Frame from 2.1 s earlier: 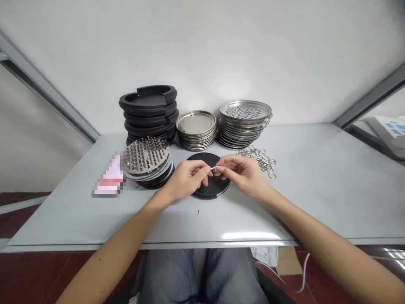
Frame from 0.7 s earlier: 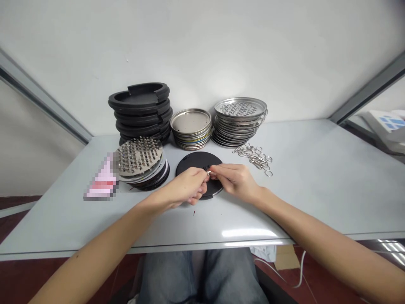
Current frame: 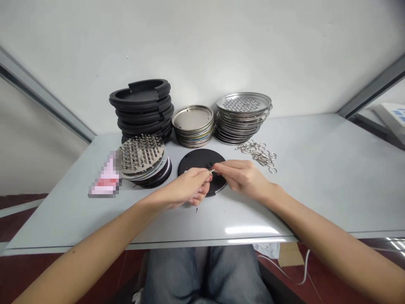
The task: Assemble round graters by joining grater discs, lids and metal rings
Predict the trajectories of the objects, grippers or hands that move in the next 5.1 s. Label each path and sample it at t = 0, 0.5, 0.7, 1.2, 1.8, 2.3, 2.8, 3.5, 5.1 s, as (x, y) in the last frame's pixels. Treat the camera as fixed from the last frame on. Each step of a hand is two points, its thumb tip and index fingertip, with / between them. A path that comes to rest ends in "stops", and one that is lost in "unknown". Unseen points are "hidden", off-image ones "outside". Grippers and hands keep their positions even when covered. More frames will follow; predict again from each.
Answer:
small metal ring clip: (211, 171) (209, 172) (209, 172) (209, 171) (207, 167) (216, 160) (212, 156) (213, 156) (224, 147)
left hand: (210, 178)/(205, 183) (210, 179)/(204, 181) (209, 176)/(204, 178) (208, 175)/(204, 177) (205, 174)/(201, 177) (214, 166)/(211, 172) (209, 162)/(207, 168) (210, 161)/(208, 168) (205, 159)/(205, 161)
right hand: (224, 171)/(213, 176) (221, 173)/(209, 177) (218, 171)/(208, 175) (216, 170)/(207, 175) (214, 168)/(204, 167) (218, 163)/(212, 157) (218, 160)/(212, 158) (220, 156)/(225, 167) (218, 133)/(216, 135)

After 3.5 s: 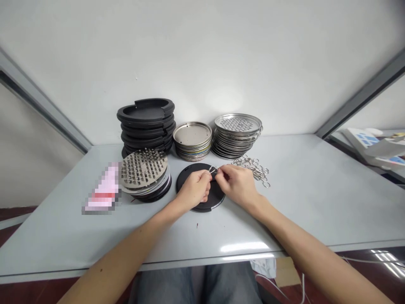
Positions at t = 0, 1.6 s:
small metal ring clip: (213, 171) (223, 163)
right hand: (220, 171)/(224, 181) (218, 150)/(216, 151)

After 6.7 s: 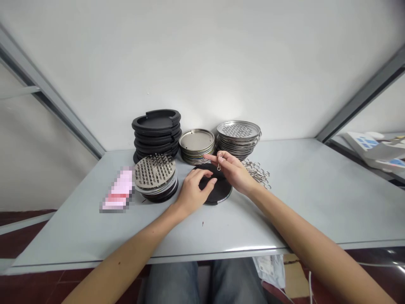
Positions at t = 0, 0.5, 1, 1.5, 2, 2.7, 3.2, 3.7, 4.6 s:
round grater with black lid: (209, 184) (209, 184) (209, 184) (209, 184) (210, 184) (208, 190) (210, 191) (211, 198) (211, 199)
small metal ring clip: (220, 164) (209, 167) (208, 168) (211, 173) (224, 168) (222, 173) (222, 170) (218, 173) (212, 173)
left hand: (213, 179)/(213, 176) (208, 174)/(208, 176) (207, 174)/(207, 175) (208, 177)/(205, 176) (216, 193)/(212, 177) (217, 213)/(221, 182) (229, 204)/(220, 177) (208, 182)/(208, 178) (209, 174)/(210, 172)
right hand: (218, 157)/(218, 159) (213, 162)/(213, 163) (211, 166)/(208, 165) (212, 165)/(209, 167) (225, 166)/(224, 166) (225, 173)/(221, 172) (226, 172)/(219, 168) (223, 172)/(217, 171) (219, 175)/(213, 172)

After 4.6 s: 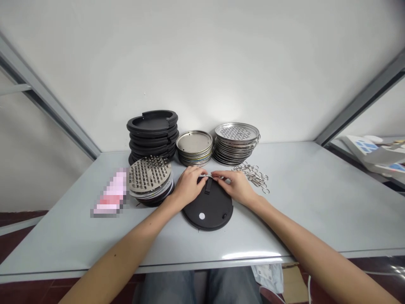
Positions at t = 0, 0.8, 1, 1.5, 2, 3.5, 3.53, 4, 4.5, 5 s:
left hand: (206, 177)/(208, 175) (213, 191)/(211, 178) (213, 190)/(209, 178) (212, 190)/(211, 179) (211, 189)/(213, 182) (211, 184)/(211, 173) stops

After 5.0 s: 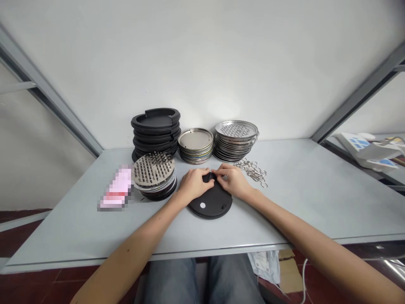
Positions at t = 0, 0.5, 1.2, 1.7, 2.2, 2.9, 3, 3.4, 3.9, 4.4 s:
round grater with black lid: (209, 194) (208, 195) (209, 194) (209, 194) (210, 189) (219, 173) (221, 175) (216, 176) (220, 171) (221, 167)
small metal ring clip: (211, 171) (214, 172) (218, 171) (219, 170) (220, 170) (233, 180) (233, 186) (226, 194) (229, 186) (229, 165)
left hand: (212, 181)/(211, 169) (212, 180)/(214, 172) (210, 171)/(211, 169) (218, 213)/(209, 171) (216, 206)/(209, 164) (212, 180)/(213, 168) (212, 185)/(216, 175) (208, 185)/(216, 178) (212, 179)/(210, 166) (205, 171)/(202, 162)
right hand: (219, 175)/(209, 174) (222, 177)/(213, 175) (225, 163)/(223, 164) (220, 174)/(212, 168) (220, 170)/(218, 170) (232, 180)/(226, 165) (235, 184)/(222, 171) (238, 181)/(226, 166) (234, 173)/(230, 164) (239, 161)/(233, 153)

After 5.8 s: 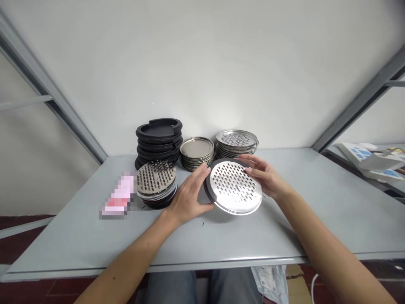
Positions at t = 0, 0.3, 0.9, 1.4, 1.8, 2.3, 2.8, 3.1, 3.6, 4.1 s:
round grater with black lid: (234, 186) (306, 158) (281, 160) (272, 159) stops
small metal ring clip: (265, 196) (286, 187) hidden hidden hidden hidden hidden hidden hidden hidden
left hand: (213, 202)/(210, 169) (212, 196)/(214, 176) (211, 197)/(216, 187) (212, 199)/(217, 192) (213, 200)/(216, 195) (211, 202)/(212, 190) (210, 202)/(213, 190) (210, 202)/(213, 187) (210, 201)/(212, 190) (209, 202)/(211, 193)
right hand: (246, 170)/(240, 157) (307, 149)/(300, 138) (295, 161)/(299, 156) (281, 160)/(282, 154) (266, 161)/(265, 159) (238, 173)/(229, 170) (214, 184)/(207, 183) (213, 185)/(206, 183) (209, 162)/(200, 151) (210, 164)/(203, 155)

